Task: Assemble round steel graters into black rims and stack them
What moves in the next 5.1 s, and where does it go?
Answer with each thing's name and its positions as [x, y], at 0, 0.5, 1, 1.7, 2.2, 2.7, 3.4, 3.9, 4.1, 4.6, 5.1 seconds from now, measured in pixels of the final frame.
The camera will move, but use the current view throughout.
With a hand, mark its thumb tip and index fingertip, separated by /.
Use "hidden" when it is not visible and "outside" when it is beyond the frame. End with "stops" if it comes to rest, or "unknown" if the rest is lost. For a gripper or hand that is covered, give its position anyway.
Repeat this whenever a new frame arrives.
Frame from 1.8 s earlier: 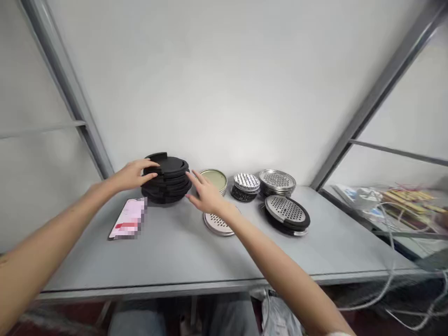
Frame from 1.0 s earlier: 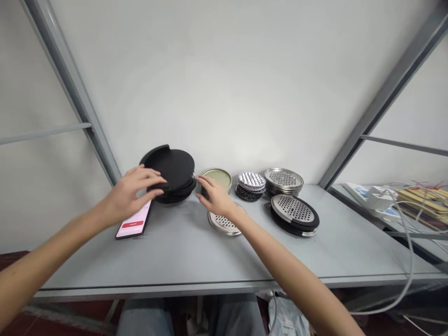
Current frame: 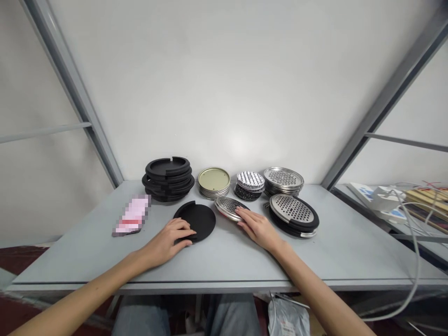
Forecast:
black plastic rim holder: [195, 222] [206, 217] [211, 218] [209, 220] [209, 223] [208, 223] [207, 223] [210, 220] [208, 217] [210, 214] [212, 213]
round steel grater tin: [232, 209] [225, 213] [218, 215] [216, 217] [212, 220] [211, 220] [210, 221] [212, 216] [210, 214] [213, 210] [216, 209]
left hand: [191, 241]/[198, 235] [206, 228]/[207, 210] [207, 243]/[213, 215] [203, 242]/[205, 207] [199, 248]/[203, 203] [201, 246]/[203, 203] [200, 247]/[204, 204] [203, 236]/[206, 209] [201, 229]/[205, 209] [200, 220]/[204, 209] [201, 219]/[205, 209]
right hand: [240, 223]/[233, 212] [232, 232]/[223, 225] [235, 218]/[230, 208] [226, 219]/[224, 203] [226, 235]/[223, 199] [227, 237]/[220, 205] [226, 237]/[220, 205] [224, 236]/[218, 207] [222, 228]/[216, 211] [226, 218]/[223, 201] [230, 212]/[226, 201]

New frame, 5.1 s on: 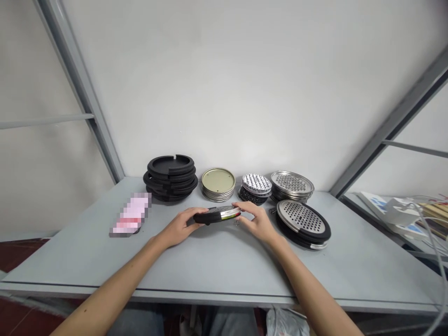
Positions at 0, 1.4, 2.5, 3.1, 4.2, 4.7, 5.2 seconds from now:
black plastic rim holder: [216, 217] [217, 221] [324, 218] [308, 218] stops
round steel grater tin: [222, 213] [220, 217] [326, 213] [311, 213] stops
round gold metal tray: [218, 180] [218, 180] [218, 180] [218, 180] [218, 180] [217, 181] [207, 195]
left hand: [204, 222]/[209, 212] [202, 226]/[209, 214] [200, 219]/[205, 218] [199, 219]/[204, 222] [198, 219]/[204, 218] [199, 220]/[205, 221] [188, 208]/[189, 191]
right hand: [236, 217]/[232, 205] [225, 238]/[221, 216] [332, 234]/[325, 219] [304, 233]/[300, 218] [224, 198]/[219, 188] [221, 192]/[217, 191] [223, 206]/[216, 201]

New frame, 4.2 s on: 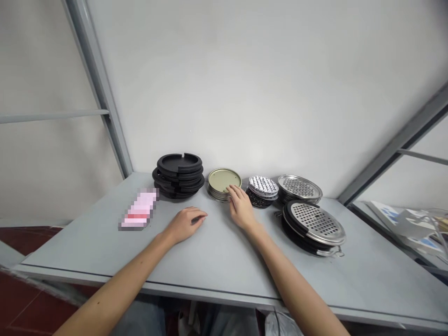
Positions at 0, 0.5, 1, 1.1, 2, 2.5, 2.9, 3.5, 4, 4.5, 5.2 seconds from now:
round gold metal tray: [225, 180] [225, 181] [215, 194] [222, 196] [224, 222] [219, 220] stops
thin spiked steel disc: [264, 185] [264, 185] [264, 185] [264, 185] [264, 185] [264, 185] [264, 185] [264, 185] [262, 182] [262, 183] [246, 177]
left hand: [205, 217]/[210, 217] [206, 218]/[211, 219] [196, 205]/[197, 189] [195, 206]/[199, 191] [211, 229]/[215, 222] [205, 216]/[206, 209] [208, 225]/[207, 212] [209, 231]/[209, 211] [211, 234]/[210, 213] [210, 230]/[210, 214] [210, 236]/[210, 205]
right hand: [231, 198]/[226, 188] [228, 192]/[224, 191] [230, 205]/[225, 200] [234, 213]/[228, 209] [233, 216]/[228, 210] [233, 212]/[231, 218] [231, 216]/[227, 215] [237, 210]/[232, 210] [259, 187]/[261, 180] [265, 185]/[261, 181] [262, 188]/[260, 186]

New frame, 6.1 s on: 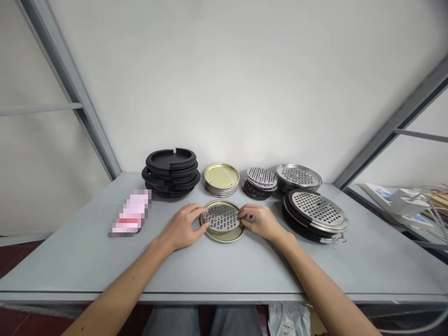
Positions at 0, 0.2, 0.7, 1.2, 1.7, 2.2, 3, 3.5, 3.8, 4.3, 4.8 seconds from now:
left hand: [207, 223]/[210, 213] [211, 228]/[211, 212] [211, 224]/[208, 216] [208, 225]/[208, 222] [207, 224]/[206, 217] [209, 225]/[209, 215] [211, 235]/[212, 228] [211, 232]/[213, 224] [211, 233]/[212, 224] [213, 231]/[215, 213] [218, 233]/[216, 213]
right hand: [244, 219]/[239, 221] [244, 217]/[238, 217] [245, 227]/[233, 213] [249, 225]/[234, 220] [246, 224]/[233, 220] [243, 218]/[235, 218] [238, 216]/[233, 210] [237, 215]/[233, 209] [244, 214]/[236, 200] [225, 234]/[224, 207] [225, 233]/[223, 208]

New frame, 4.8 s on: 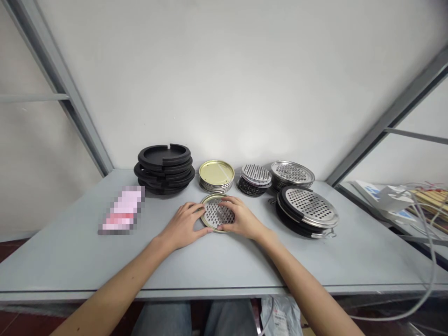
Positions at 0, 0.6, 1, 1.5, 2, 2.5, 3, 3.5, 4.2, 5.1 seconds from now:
left hand: [211, 230]/[210, 211] [212, 230]/[210, 210] [212, 229]/[209, 211] [211, 230]/[209, 211] [211, 229]/[209, 211] [209, 224]/[208, 212] [203, 204]/[202, 212] [205, 236]/[209, 202] [204, 233]/[206, 200] [207, 235]/[209, 204]
right hand: [219, 230]/[217, 205] [218, 229]/[217, 201] [219, 227]/[216, 198] [219, 228]/[221, 196] [219, 228]/[221, 196] [229, 203]/[227, 195] [233, 204]/[227, 198] [232, 206]/[224, 199] [231, 204]/[226, 203] [282, 176]/[280, 177]

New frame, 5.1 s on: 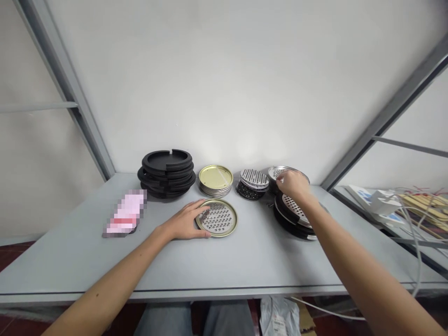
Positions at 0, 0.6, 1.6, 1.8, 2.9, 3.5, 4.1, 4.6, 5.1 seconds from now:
perforated steel lid: [288, 176] [294, 169] [224, 197] [220, 203] [218, 214] stops
left hand: [208, 237]/[210, 207] [210, 237]/[210, 207] [210, 223]/[200, 183] [209, 226]/[201, 184] [209, 237]/[209, 201] [209, 237]/[207, 205] [208, 237]/[205, 200] stops
right hand: [279, 181]/[278, 182] [290, 171]/[287, 174] [241, 187]/[236, 185] [238, 190]/[234, 191] [237, 204]/[230, 205] [235, 202]/[233, 207] [234, 203]/[232, 205] [231, 204]/[231, 206] [230, 205]/[231, 207]

